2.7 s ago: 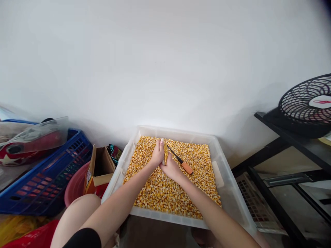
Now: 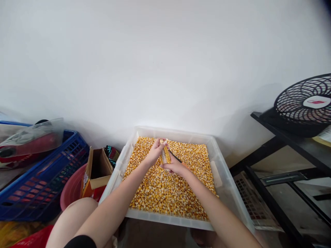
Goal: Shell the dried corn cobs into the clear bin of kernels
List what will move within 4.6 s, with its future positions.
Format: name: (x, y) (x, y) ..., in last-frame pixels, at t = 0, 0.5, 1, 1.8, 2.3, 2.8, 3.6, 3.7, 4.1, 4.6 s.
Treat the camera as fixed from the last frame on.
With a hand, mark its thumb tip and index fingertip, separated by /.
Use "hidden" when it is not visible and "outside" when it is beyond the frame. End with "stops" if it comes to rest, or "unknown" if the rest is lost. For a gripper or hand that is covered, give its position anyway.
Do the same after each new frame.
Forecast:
right hand: (162, 166)/(164, 151) (161, 166)/(164, 149) (166, 167)/(163, 161) (163, 166)/(162, 155) (167, 168)/(168, 167) (164, 166)/(162, 157) unknown

